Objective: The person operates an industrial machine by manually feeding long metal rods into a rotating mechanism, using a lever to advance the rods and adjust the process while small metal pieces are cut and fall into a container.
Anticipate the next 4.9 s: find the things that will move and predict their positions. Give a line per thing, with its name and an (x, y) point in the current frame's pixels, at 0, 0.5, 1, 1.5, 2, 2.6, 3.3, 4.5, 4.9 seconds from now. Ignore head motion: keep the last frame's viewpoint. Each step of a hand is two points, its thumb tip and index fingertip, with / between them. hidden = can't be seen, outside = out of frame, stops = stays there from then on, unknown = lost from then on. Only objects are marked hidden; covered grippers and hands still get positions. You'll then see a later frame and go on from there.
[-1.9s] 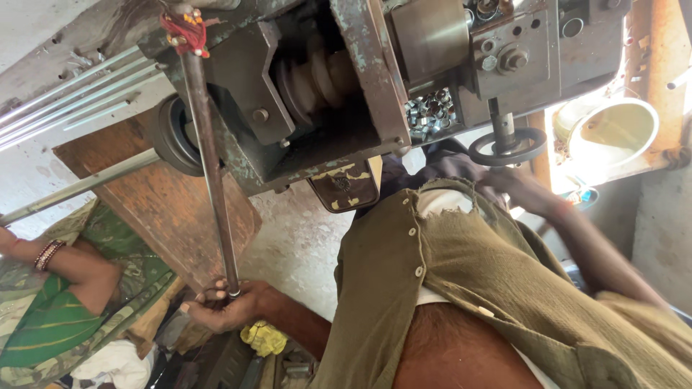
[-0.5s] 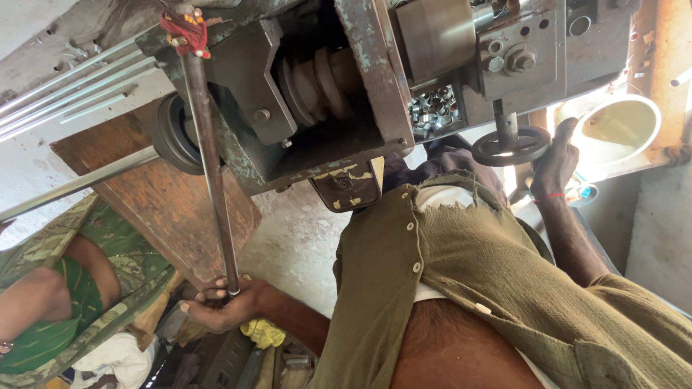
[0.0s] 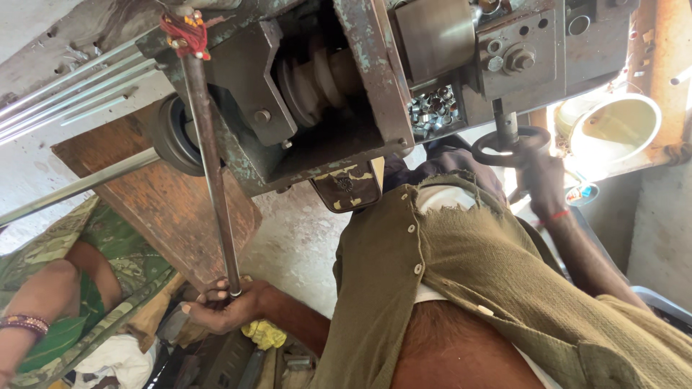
left hand: (216, 283)/(188, 304) (203, 290)/(179, 303) (214, 282)/(186, 305) (202, 289)/(180, 305) (214, 282)/(185, 306) (200, 295)/(187, 297) (224, 286)/(201, 306) (207, 291)/(200, 293) (224, 284)/(196, 304)
right hand: (525, 145)/(510, 164) (499, 170)/(489, 170) (475, 170)/(474, 156) (496, 170)/(485, 167) (579, 127)/(528, 139) (478, 162)/(474, 166) (494, 148)/(487, 148) (579, 123)/(534, 132) (548, 144)/(542, 141)

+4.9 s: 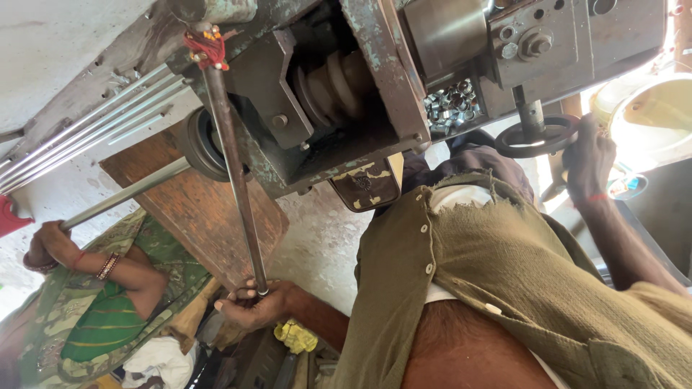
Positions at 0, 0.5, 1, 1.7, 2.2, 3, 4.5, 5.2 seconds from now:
left hand: (245, 283)/(220, 301) (249, 279)/(221, 298) (232, 310)/(245, 291) (231, 288)/(233, 290) (240, 280)/(220, 292) (241, 284)/(219, 308) (220, 305)/(233, 290) (214, 308)/(240, 295)
right hand: (575, 135)/(569, 132) (540, 148)/(529, 154) (502, 145)/(508, 147) (563, 137)/(558, 128) (611, 104)/(560, 124) (533, 161)/(515, 164) (592, 127)/(545, 134) (612, 110)/(557, 129)

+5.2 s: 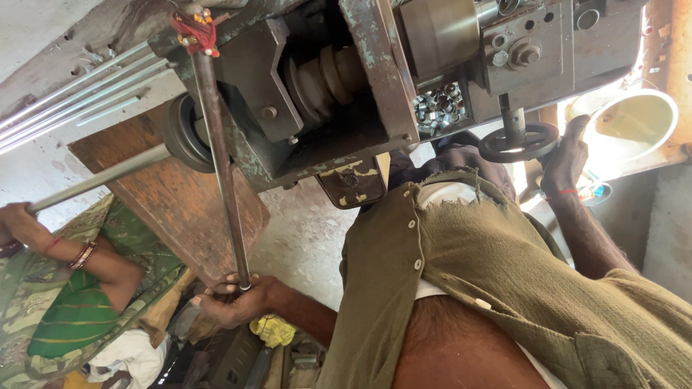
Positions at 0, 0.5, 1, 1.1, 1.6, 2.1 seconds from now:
black handwheel: (518, 142) (521, 143) (519, 140) (522, 140) (517, 142) (504, 146)
left hand: (194, 304)/(222, 291) (197, 305)/(223, 290) (201, 305)/(214, 292) (201, 297)/(212, 286) (217, 280)/(204, 283) (224, 293)/(233, 281)
right hand: (592, 117)/(539, 134) (597, 111)/(537, 127) (597, 105)/(532, 122) (554, 128)/(535, 125) (519, 177)/(498, 180) (473, 165)/(468, 151)

